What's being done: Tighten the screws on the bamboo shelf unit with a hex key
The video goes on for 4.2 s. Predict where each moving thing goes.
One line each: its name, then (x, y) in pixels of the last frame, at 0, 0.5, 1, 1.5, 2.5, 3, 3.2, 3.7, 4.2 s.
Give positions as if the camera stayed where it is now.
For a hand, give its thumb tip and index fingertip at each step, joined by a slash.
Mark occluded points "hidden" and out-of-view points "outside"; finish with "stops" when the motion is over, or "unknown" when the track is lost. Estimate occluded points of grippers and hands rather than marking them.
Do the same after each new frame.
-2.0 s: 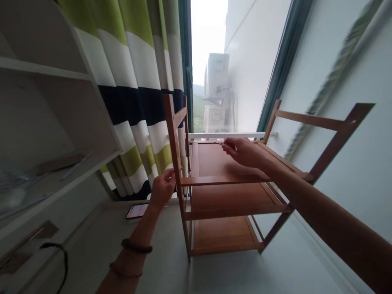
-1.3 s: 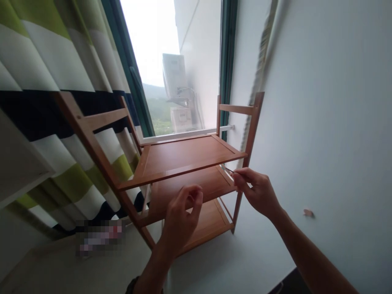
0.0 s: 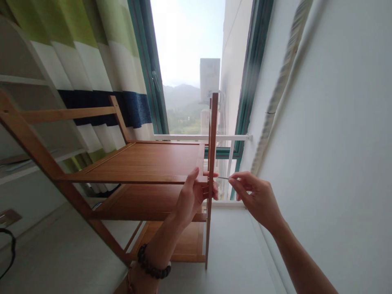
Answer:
left hand: (200, 168)/(218, 176) (205, 172)/(215, 181) (204, 173)/(216, 186) (204, 170)/(215, 189) (206, 174)/(211, 189) stops
right hand: (232, 183)/(232, 183) (230, 183)/(227, 184) (231, 181)/(226, 182) (230, 183)/(226, 185) (228, 180)/(226, 189) (224, 177)/(227, 186) (231, 183)/(225, 182) (233, 176)/(224, 185) (236, 181)/(229, 178)

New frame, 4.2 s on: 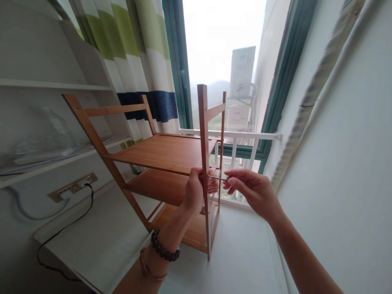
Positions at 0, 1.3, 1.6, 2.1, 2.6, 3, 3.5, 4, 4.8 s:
right hand: (230, 180)/(226, 177) (230, 179)/(226, 176) (226, 175)/(227, 205) (228, 188)/(224, 182) (230, 179)/(226, 182) (228, 182)/(223, 183) (229, 170)/(225, 184) (228, 177)/(228, 204) (232, 176)/(227, 179)

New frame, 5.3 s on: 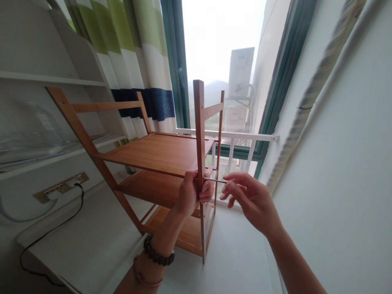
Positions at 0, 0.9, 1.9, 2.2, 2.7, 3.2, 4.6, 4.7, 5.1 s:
right hand: (228, 188)/(224, 189) (225, 181)/(223, 206) (225, 186)/(222, 195) (227, 189)/(219, 188) (227, 176)/(223, 182) (227, 186)/(221, 191) (227, 177)/(220, 186) (228, 173)/(220, 185) (225, 181)/(221, 205)

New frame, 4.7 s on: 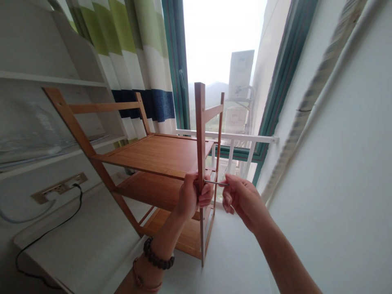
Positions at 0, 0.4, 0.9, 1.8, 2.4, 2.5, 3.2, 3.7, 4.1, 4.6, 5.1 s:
right hand: (228, 176)/(220, 187) (225, 183)/(221, 207) (227, 188)/(221, 187) (225, 183)/(226, 212) (228, 179)/(220, 190) (228, 175)/(219, 187) (232, 195)/(221, 184) (224, 183)/(222, 179) (226, 185)/(219, 204) (226, 187)/(219, 189) (226, 185)/(223, 199)

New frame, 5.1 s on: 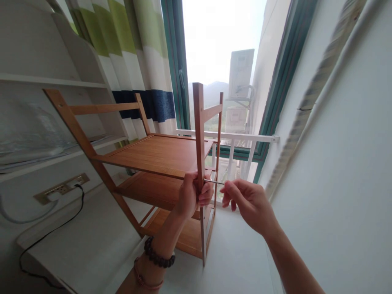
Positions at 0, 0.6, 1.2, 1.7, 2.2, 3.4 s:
left hand: (201, 172)/(201, 191) (202, 173)/(201, 191) (202, 173)/(201, 191) (202, 173)/(201, 191) (201, 172)/(201, 191) (203, 183)/(205, 171)
right hand: (226, 185)/(222, 199) (226, 184)/(221, 189) (225, 182)/(223, 207) (224, 183)/(221, 190) (224, 187)/(221, 194) (219, 185)/(221, 204)

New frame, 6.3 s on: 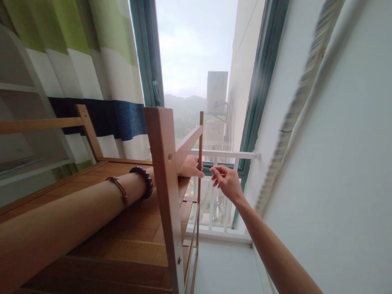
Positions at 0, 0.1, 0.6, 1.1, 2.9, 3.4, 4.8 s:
metal hex key: (207, 168) (207, 168) (207, 169) (207, 168) (215, 201) (206, 200) (206, 201)
left hand: (205, 173)/(200, 171) (205, 174)/(201, 171) (204, 179)/(203, 170) (206, 179)/(203, 172) (206, 208)/(197, 205) (202, 205)/(194, 204) (200, 203)/(199, 199)
right hand: (212, 169)/(210, 173) (212, 169)/(210, 172) (212, 170)/(210, 173) (210, 167)/(209, 173) (220, 201)/(218, 207) (211, 202)/(209, 207) (212, 201)/(209, 205)

